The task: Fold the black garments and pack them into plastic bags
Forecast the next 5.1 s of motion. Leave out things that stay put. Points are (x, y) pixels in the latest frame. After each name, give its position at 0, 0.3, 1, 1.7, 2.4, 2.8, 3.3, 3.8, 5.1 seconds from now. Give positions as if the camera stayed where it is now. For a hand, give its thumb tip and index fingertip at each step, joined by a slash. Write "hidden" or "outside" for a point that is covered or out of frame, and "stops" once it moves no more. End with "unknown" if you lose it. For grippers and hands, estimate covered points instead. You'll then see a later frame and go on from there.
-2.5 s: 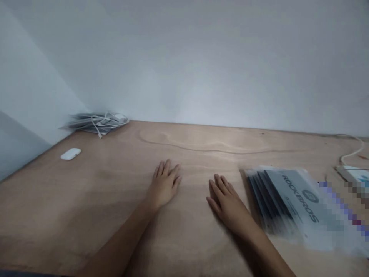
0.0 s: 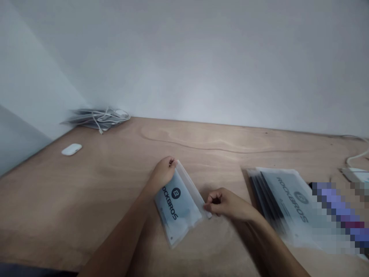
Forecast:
frosted ROCKBROS zip bag: (179, 202) (179, 202) (188, 212) (200, 213) (142, 189) (126, 187) stops
black fabric garment: hidden hidden hidden (223, 186) (225, 185) (196, 182) (200, 182) (196, 188) (200, 193)
left hand: (176, 161)/(176, 166) (176, 161)/(176, 166) (190, 166)/(192, 170) (199, 175)/(199, 168) (162, 196)/(164, 178) (148, 183)/(151, 171) (173, 167)/(174, 159) (162, 191)/(166, 186) (192, 196)/(193, 179)
right hand: (204, 208)/(210, 215) (204, 210)/(211, 217) (198, 193)/(197, 190) (226, 182)/(228, 187) (233, 181)/(237, 181) (227, 182)/(219, 176) (228, 176)/(228, 169) (236, 179)/(238, 174) (214, 195)/(209, 180)

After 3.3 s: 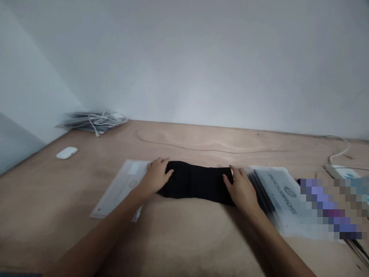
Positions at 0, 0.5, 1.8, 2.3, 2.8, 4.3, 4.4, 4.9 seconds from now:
frosted ROCKBROS zip bag: (287, 199) (287, 199) (287, 199) (287, 199) hidden (193, 212) (189, 204) (175, 190)
black fabric garment: (197, 182) (196, 188) (199, 193) (188, 181) stops
left hand: (171, 169)/(172, 160) (161, 191)/(165, 186) (190, 196)/(191, 179) (193, 194)/(193, 176) (190, 186)/(192, 175) (190, 171)/(192, 178) (183, 166)/(185, 172) (165, 158)/(167, 162)
right hand: (224, 175)/(224, 169) (232, 177)/(233, 173) (211, 194)/(206, 180) (254, 184)/(251, 169) unknown

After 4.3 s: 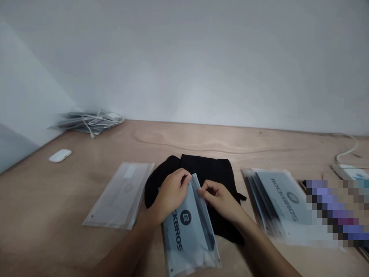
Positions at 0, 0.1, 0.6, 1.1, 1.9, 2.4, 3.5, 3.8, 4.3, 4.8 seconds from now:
frosted ROCKBROS zip bag: (189, 226) (185, 216) (171, 199) (188, 221) (203, 197) (122, 197) (110, 191) stops
black fabric garment: hidden hidden hidden hidden (221, 197) (221, 195) (206, 191) (201, 189) (201, 181) (200, 188)
left hand: (188, 175)/(191, 182) (180, 169)/(183, 176) (162, 160)/(164, 164) (188, 173)/(191, 179) (192, 179)/(191, 170) (114, 177)/(113, 173) (192, 234)/(192, 197) (170, 197)/(176, 175) (169, 179)/(172, 171) (174, 160)/(171, 151)
right hand: (197, 190)/(205, 199) (196, 194)/(204, 203) (197, 209)/(205, 214) (189, 206)/(188, 198) (215, 185)/(211, 181) (225, 183)/(222, 179) unknown

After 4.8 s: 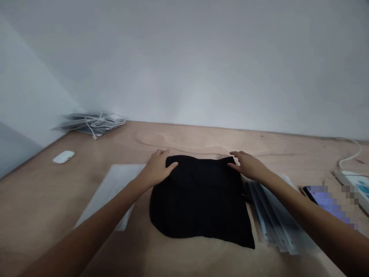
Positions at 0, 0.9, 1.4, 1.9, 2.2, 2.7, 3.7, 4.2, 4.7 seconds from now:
frosted ROCKBROS zip bag: (288, 212) (288, 212) (288, 212) (258, 232) (232, 249) (202, 250) (196, 246) (178, 220) (145, 209)
black fabric garment: (201, 192) (202, 198) (198, 185) stops
black fabric garment: hidden hidden hidden hidden hidden hidden (191, 217) (197, 215) (207, 200)
left hand: (175, 164)/(172, 154) (184, 235)/(196, 209) (181, 241)/(197, 220) (180, 225)/(191, 217) (195, 213)/(197, 203) (176, 208)/(182, 217) (174, 202)/(179, 212) (158, 207)/(159, 203) unknown
right hand: (230, 164)/(230, 156) (238, 235)/(220, 209) (266, 189)/(262, 181) unknown

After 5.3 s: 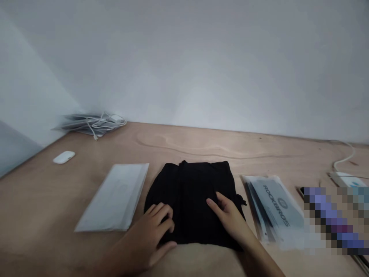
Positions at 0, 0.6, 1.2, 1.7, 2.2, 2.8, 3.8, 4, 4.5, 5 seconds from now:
frosted ROCKBROS zip bag: (279, 209) (279, 209) (279, 209) (279, 209) (279, 209) (279, 209) (280, 207) (280, 207) (227, 258) (216, 274)
black fabric garment: (202, 204) (199, 200) (195, 175) (197, 190) (196, 199) (196, 204) (194, 189) stops
left hand: (172, 235)/(174, 231) (182, 215)/(186, 194) (152, 170)/(149, 163) (178, 165)/(175, 164) (176, 173)/(179, 162) (159, 257)/(172, 239) (183, 226)/(192, 197) (182, 225)/(192, 197) (198, 216)/(200, 206) (188, 213)/(194, 220)
right hand: (208, 198)/(203, 198) (219, 191)/(216, 193) (234, 170)/(233, 170) (225, 163)/(222, 163) (230, 165)/(227, 164) (250, 240)/(238, 228) unknown

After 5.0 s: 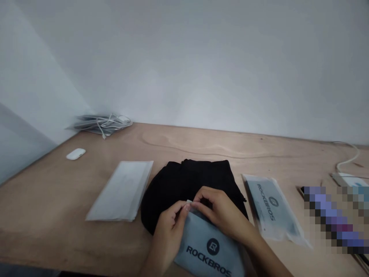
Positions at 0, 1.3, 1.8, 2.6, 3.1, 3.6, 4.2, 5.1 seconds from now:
frosted ROCKBROS zip bag: (210, 248) (204, 220) (186, 194) (124, 177) stops
black fabric garment: hidden (203, 202) (211, 200) (203, 193) (205, 195) (195, 178) (197, 190) (199, 197)
left hand: (188, 204)/(194, 212) (184, 188)/(187, 184) (166, 192)/(167, 193) (198, 198)/(193, 177) (189, 205)/(197, 188) (160, 169)/(156, 159) (173, 157)/(172, 161) (178, 223)/(187, 202)
right hand: (193, 203)/(195, 209) (196, 219)/(196, 219) (213, 188)/(208, 192) (209, 188)/(209, 194) (217, 186)/(217, 193) (231, 167)/(231, 166) (234, 157)/(234, 160) (235, 220)/(224, 203)

